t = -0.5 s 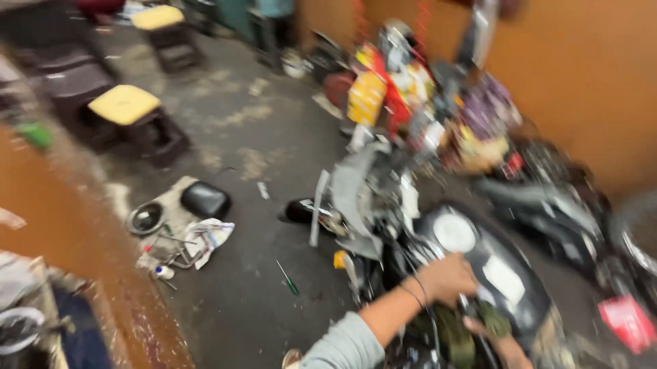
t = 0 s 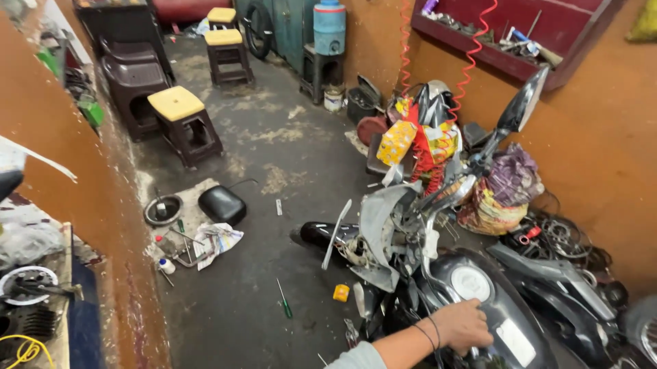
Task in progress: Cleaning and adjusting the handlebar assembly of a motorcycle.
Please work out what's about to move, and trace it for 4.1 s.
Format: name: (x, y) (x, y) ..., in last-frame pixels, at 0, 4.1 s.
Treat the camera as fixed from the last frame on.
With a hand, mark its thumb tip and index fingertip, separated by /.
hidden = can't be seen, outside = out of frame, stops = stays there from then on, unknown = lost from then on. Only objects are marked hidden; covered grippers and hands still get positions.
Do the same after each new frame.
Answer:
left hand: (463, 350)/(470, 346) outside

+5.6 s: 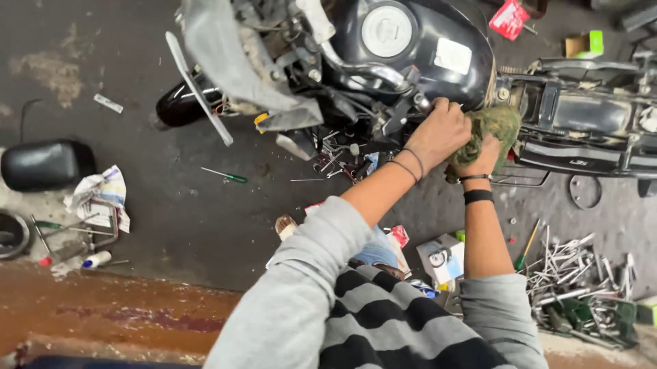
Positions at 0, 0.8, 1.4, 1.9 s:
olive green cleaning rag: (491, 130) (479, 130) (449, 152) (455, 146)
left hand: (456, 130)/(453, 121) (386, 127)/(375, 97) (393, 162)/(385, 153) (325, 197)/(318, 188)

